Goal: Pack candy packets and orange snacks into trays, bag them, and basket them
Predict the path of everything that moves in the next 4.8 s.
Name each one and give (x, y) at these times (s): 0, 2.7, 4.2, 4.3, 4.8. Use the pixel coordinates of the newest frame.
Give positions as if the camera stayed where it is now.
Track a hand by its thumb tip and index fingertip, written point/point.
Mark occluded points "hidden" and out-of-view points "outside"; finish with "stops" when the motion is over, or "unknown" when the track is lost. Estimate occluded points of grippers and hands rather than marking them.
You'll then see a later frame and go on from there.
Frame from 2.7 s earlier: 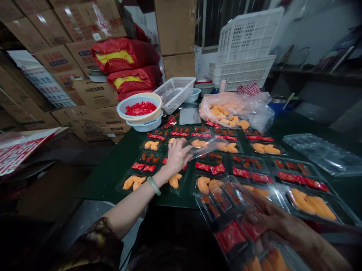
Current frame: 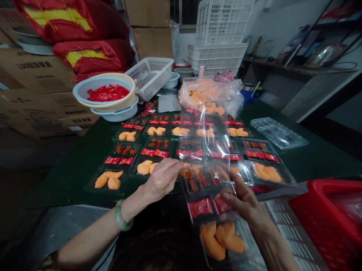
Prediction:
black snack tray with orange pieces and red packets: (213, 215) (86, 150) (88, 149) (86, 150) (80, 155)
clear plastic bag: (208, 147) (82, 149) (85, 148) (83, 149) (77, 156)
right hand: (224, 194)/(224, 167) (78, 170)/(80, 163) (82, 164)/(84, 165) (83, 165)/(86, 167) (84, 170)/(88, 174)

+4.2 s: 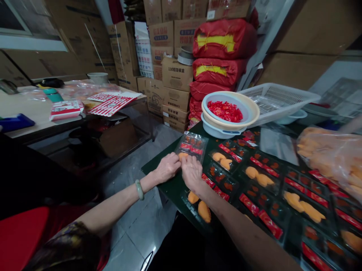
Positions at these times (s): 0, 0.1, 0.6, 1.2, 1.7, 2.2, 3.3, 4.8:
black snack tray with orange pieces and red packets: (191, 150) (189, 150) (182, 150) (190, 151) stops
clear plastic bag: (191, 149) (189, 149) (182, 150) (188, 152) stops
left hand: (179, 165)/(178, 169) (179, 167)/(178, 172) (175, 173)/(175, 176) (173, 171)/(174, 170) (265, 167)/(267, 171) (255, 155)/(253, 158) (258, 151)/(254, 153) (240, 169)/(241, 162)
right hand: (186, 163)/(183, 163) (186, 164)/(183, 164) (183, 168)/(181, 171) (213, 165)/(208, 165) (277, 155)/(278, 152) (276, 153)/(276, 150) (273, 151)/(274, 150) (274, 158)/(276, 153)

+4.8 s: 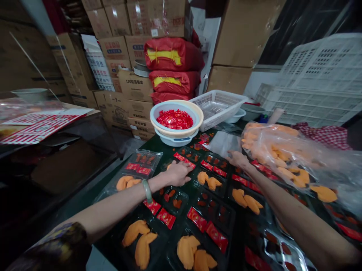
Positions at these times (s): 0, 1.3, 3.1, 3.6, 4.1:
right hand: (226, 157)/(227, 152) outside (225, 121)/(222, 120) (198, 118)/(199, 118) unknown

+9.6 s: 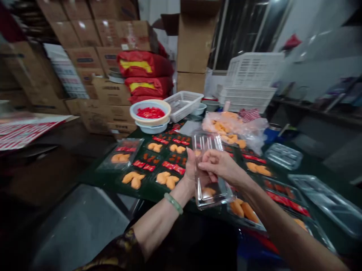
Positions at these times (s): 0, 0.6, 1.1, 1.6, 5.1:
black snack tray with orange pieces and red packets: (240, 199) (240, 199) (240, 199) (240, 199) (217, 199)
clear plastic tray lid: (210, 169) (165, 164) (155, 150) (156, 143) (156, 143)
clear plastic tray lid: hidden hidden (172, 156) (198, 163) (219, 205)
left hand: (185, 148)/(215, 168) (147, 142)/(169, 152) (153, 136)/(158, 133) (192, 147)/(190, 149) (209, 157)/(210, 161)
right hand: (197, 165)/(205, 164) (146, 158)/(154, 158) (182, 143)/(184, 147) (216, 157)/(217, 161) (228, 190)/(233, 175)

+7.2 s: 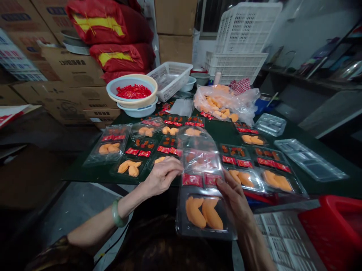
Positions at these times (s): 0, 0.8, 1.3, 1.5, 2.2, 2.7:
black snack tray with orange pieces and red packets: (203, 192) (181, 189) (167, 135) (117, 128) (107, 142) (110, 143)
clear plastic bag: (199, 154) (182, 179) (168, 135) (118, 130) (107, 145) (110, 145)
clear plastic tray lid: (204, 194) (181, 190) (167, 135) (117, 128) (107, 142) (110, 143)
left hand: (178, 174)/(184, 176) (168, 192)/(174, 191) (154, 158)/(158, 152) (105, 154)/(111, 142) (85, 160)/(92, 155) (134, 127)/(137, 121)
right hand: (217, 179)/(216, 165) (215, 248)/(214, 198) (181, 161)/(174, 154) (132, 144)/(124, 139) (112, 154)/(113, 151) (150, 133)/(154, 131)

